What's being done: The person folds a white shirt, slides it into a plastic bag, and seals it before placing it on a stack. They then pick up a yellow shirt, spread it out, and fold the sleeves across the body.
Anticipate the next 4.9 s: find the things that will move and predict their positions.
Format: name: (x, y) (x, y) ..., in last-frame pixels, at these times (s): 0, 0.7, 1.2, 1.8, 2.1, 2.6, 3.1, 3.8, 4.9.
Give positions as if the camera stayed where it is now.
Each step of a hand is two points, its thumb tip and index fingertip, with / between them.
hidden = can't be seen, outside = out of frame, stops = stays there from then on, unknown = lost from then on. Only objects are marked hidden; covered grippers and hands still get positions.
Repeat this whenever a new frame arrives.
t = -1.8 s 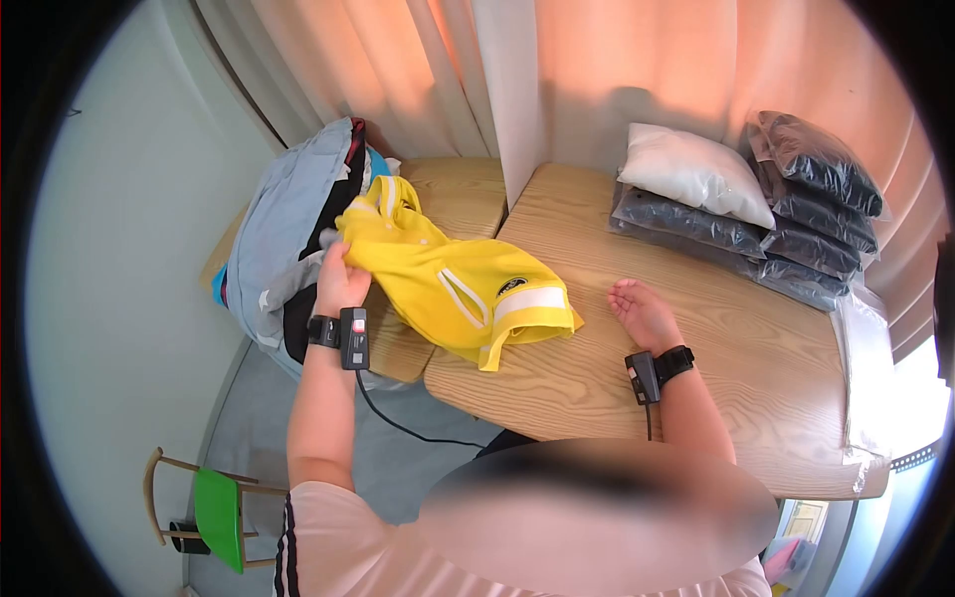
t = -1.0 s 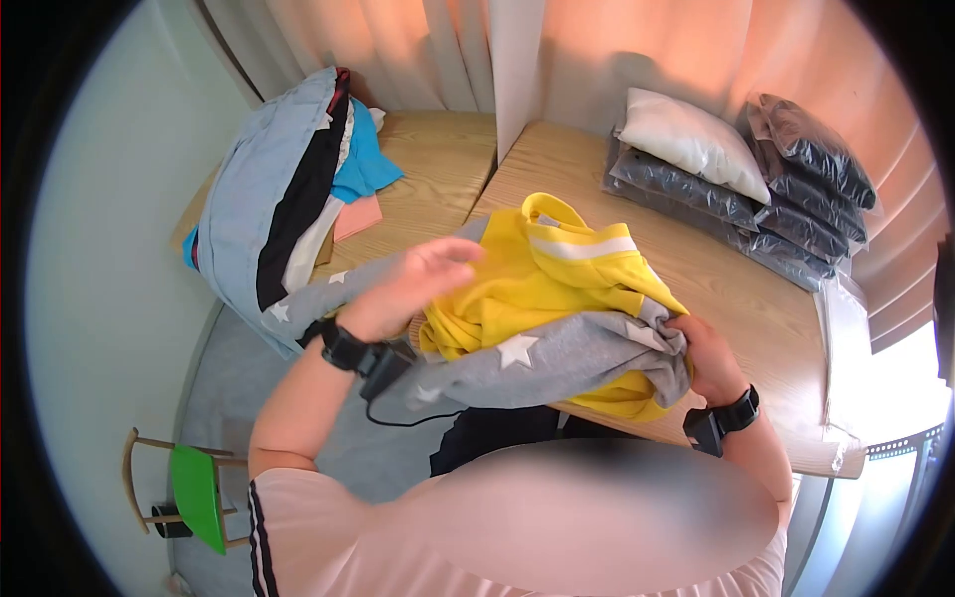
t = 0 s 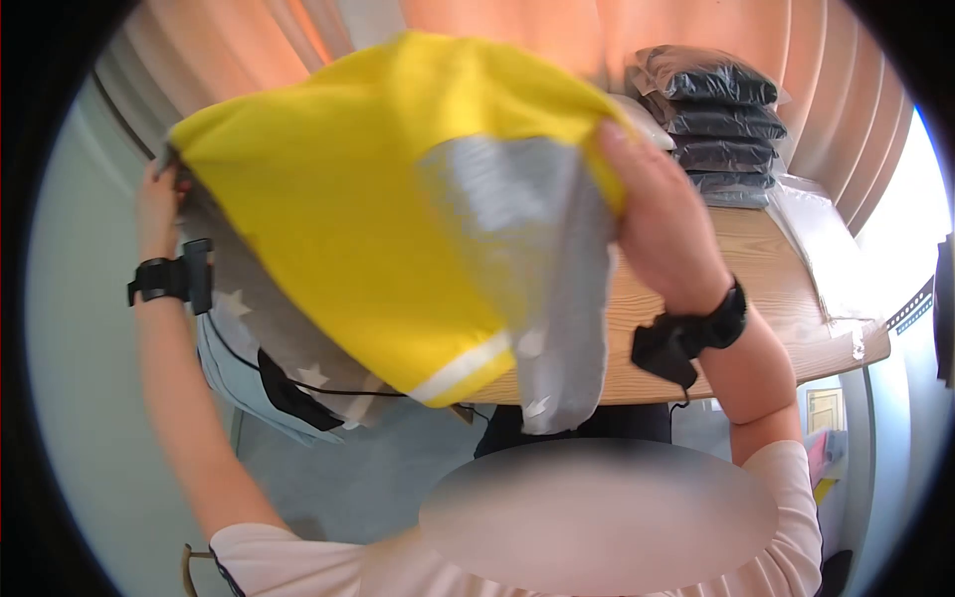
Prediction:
yellow shirt with grey star sleeves: (391, 216) (458, 246) (543, 318) (557, 299) stops
pile of empty clear plastic bags: (824, 251) (824, 251) (824, 251) (824, 251) (827, 233) (835, 251) (845, 286) (840, 294) (840, 294)
left hand: (173, 163)/(176, 157) (355, 50)/(362, 43) (504, 180)/(508, 164) (471, 360)/(473, 307) (464, 357)/(468, 304) (459, 354)/(469, 300) (468, 357)/(467, 301) (471, 356)/(470, 306) (469, 349)/(474, 298)
right hand: (594, 166)/(584, 135) (639, 299)/(597, 294) (679, 315)/(666, 313) (798, 270)/(808, 243) (811, 268)/(816, 245) (827, 273)/(825, 268) (838, 329)/(837, 323) (684, 211)/(673, 202) (660, 183)/(655, 166)

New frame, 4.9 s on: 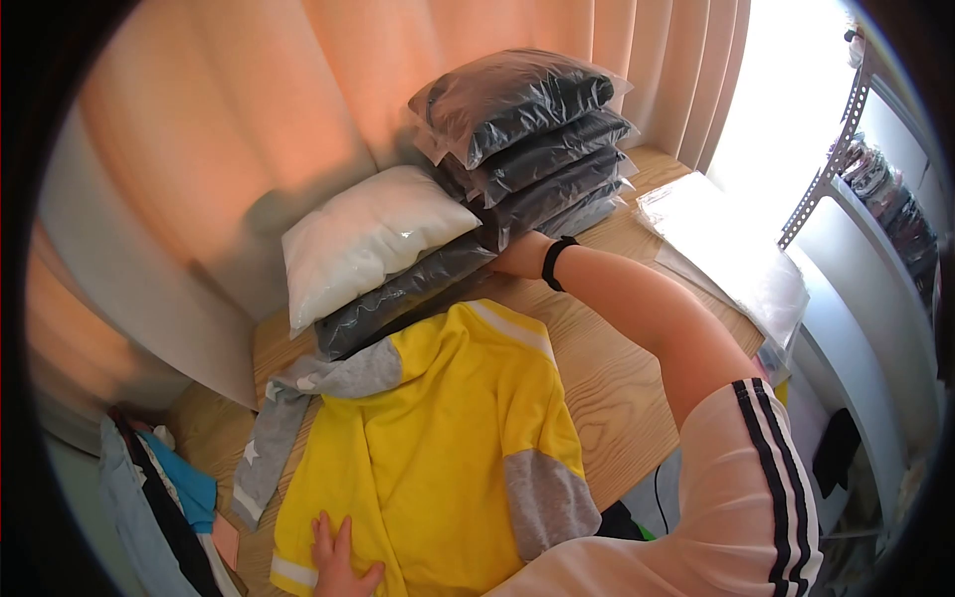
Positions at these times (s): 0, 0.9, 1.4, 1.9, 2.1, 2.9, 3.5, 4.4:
pile of empty clear plastic bags: (724, 254) (724, 254) (724, 254) (724, 254) (724, 254) (739, 259) (696, 248) (696, 248)
stack of bagged dark clothes: (530, 146) (554, 147) (533, 150) (554, 138) (569, 137) (571, 141) (597, 124) (590, 138)
left hand: (375, 568)/(345, 520) (543, 202)/(494, 233) (532, 197)/(488, 202) (563, 169)/(525, 170) (570, 165)/(538, 169) (568, 169)/(537, 181) (579, 164)/(542, 161) (547, 175)/(521, 185)
right hand: (479, 263)/(465, 241) (624, 192)/(615, 205) (600, 186)/(587, 194) (597, 216)/(601, 209) (602, 212)/(604, 208) (648, 205)/(651, 202) (552, 152)/(533, 105) (584, 113)/(579, 69)

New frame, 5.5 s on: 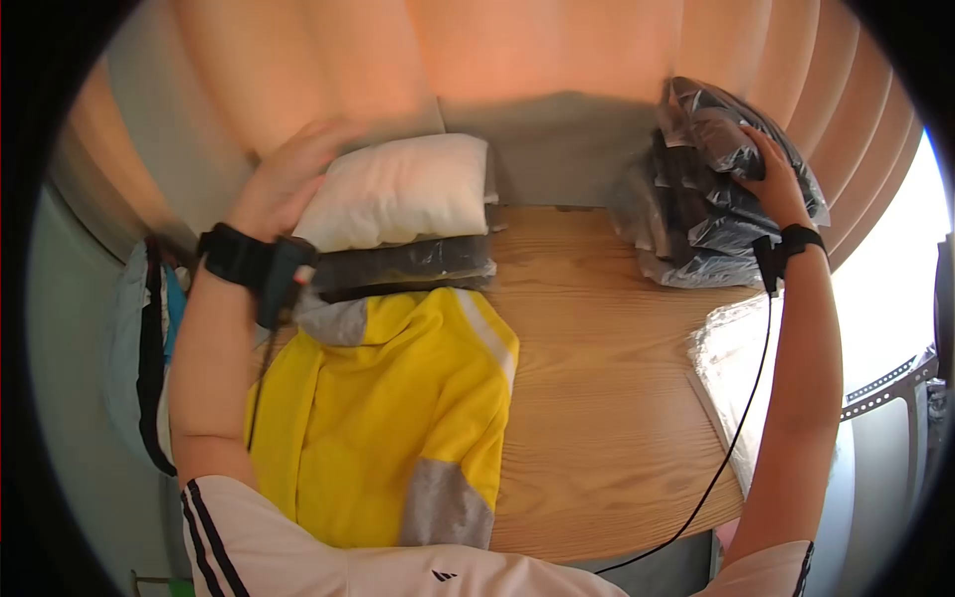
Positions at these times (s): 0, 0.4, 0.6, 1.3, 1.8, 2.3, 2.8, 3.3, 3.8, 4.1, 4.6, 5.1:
yellow shirt with grey star sleeves: (380, 425) (380, 425) (380, 425) (380, 425) (380, 425) (380, 425) (380, 425) (342, 436) (367, 426) (313, 392) (316, 378) (316, 378)
stack of bagged dark clothes: (716, 191) (715, 194) (714, 199) (731, 182) (733, 183) (748, 183) stops
stack of bagged clothes topped by a white shirt: (400, 212) (400, 216) (403, 216) (585, 212) (580, 203) stops
left hand: (348, 148)/(343, 135) (298, 209)/(319, 233) (310, 210)/(331, 229) (501, 182)/(514, 206) (471, 174)/(476, 207) (398, 146)/(423, 158) (167, 313)/(191, 251) (208, 473)/(200, 446) (213, 458)/(210, 452) (157, 336)/(152, 331) (162, 333)/(160, 315) (241, 516)/(244, 504)
right hand: (742, 175)/(744, 126) (741, 174)/(746, 126) (741, 174)/(746, 126) (737, 178)/(745, 127) (761, 201)/(772, 127) (823, 290)/(834, 219) (505, 528)/(500, 486) (245, 418)/(248, 376) (330, 279)/(344, 268) (332, 193)/(346, 188) (293, 346)/(297, 328) (378, 549)/(379, 543)

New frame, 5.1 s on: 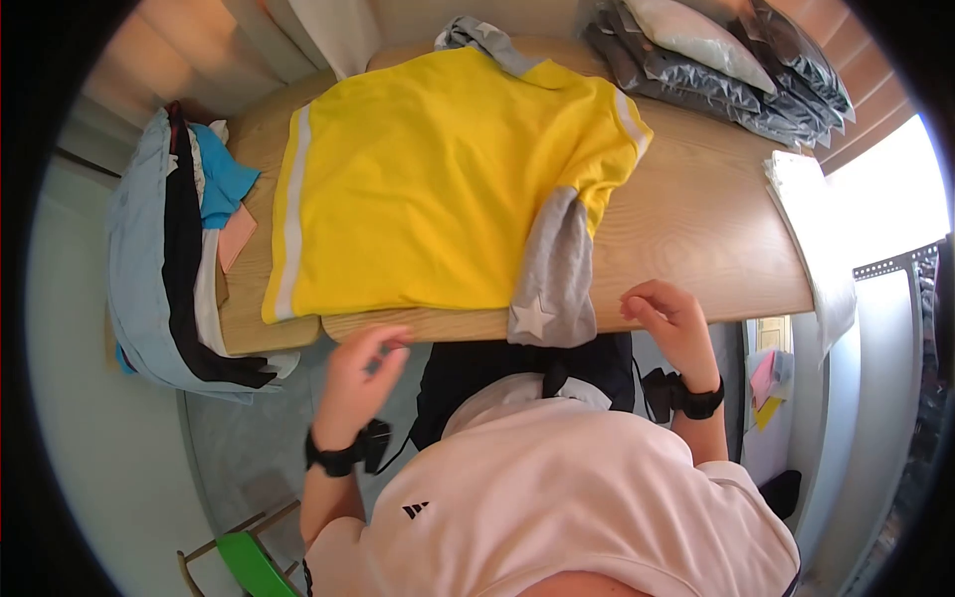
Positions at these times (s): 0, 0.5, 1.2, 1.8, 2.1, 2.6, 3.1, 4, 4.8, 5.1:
yellow shirt with grey star sleeves: (440, 187) (439, 173) (453, 178) (481, 173) (476, 182) (468, 196) (448, 204) (475, 193) (457, 200) (452, 201)
left hand: (399, 352)/(402, 331) (553, 367)/(534, 384) (341, 335)/(335, 307) (337, 347)/(336, 321) (334, 347)/(337, 319) (290, 379)/(294, 357) (262, 354)/(249, 325) (532, 283)/(514, 226) (259, 191)/(257, 176) (269, 266)/(275, 225)
right hand: (629, 307)/(623, 303) (589, 382)/(593, 354) (678, 309)/(671, 290) (724, 200)/(721, 192) (647, 358)/(650, 345) (727, 336)/(717, 300) (729, 170)/(696, 164) (574, 270)/(584, 263) (645, 198)/(650, 175) (644, 197)/(649, 174)

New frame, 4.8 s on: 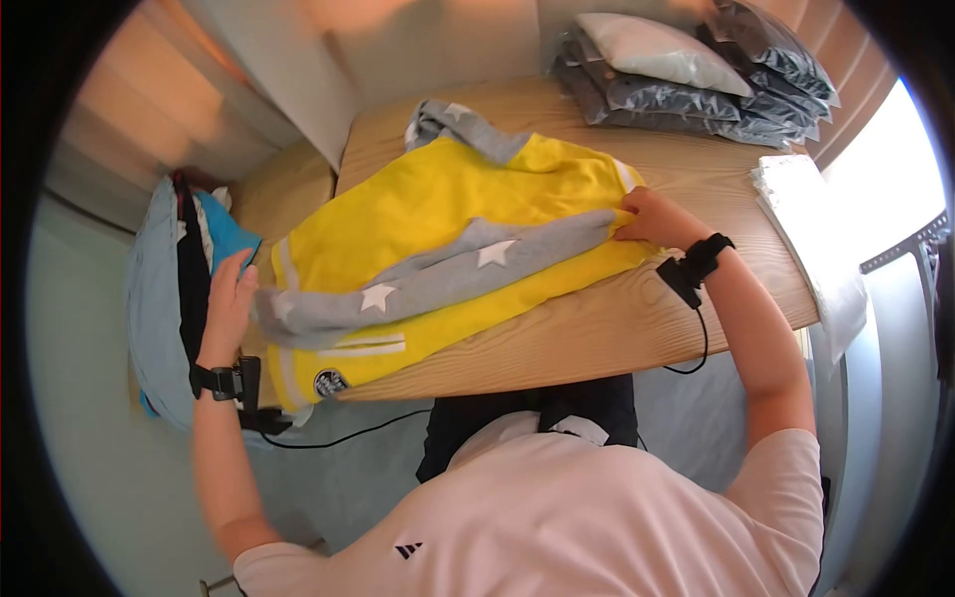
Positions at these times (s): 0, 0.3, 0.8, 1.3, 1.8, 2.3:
yellow shirt with grey star sleeves: (448, 254) (423, 264) (418, 257) (431, 255) (418, 259) (417, 268)
left hand: (253, 271)/(251, 255) (269, 334)/(271, 299) (266, 291)/(273, 269) (269, 383)/(255, 340) (281, 333)/(291, 309) (280, 390)/(276, 365)
right hand: (619, 237)/(624, 212) (619, 236)/(623, 211) (621, 236)/(624, 209) (623, 235)/(619, 209) (623, 234)/(620, 211) (642, 236)/(633, 221)

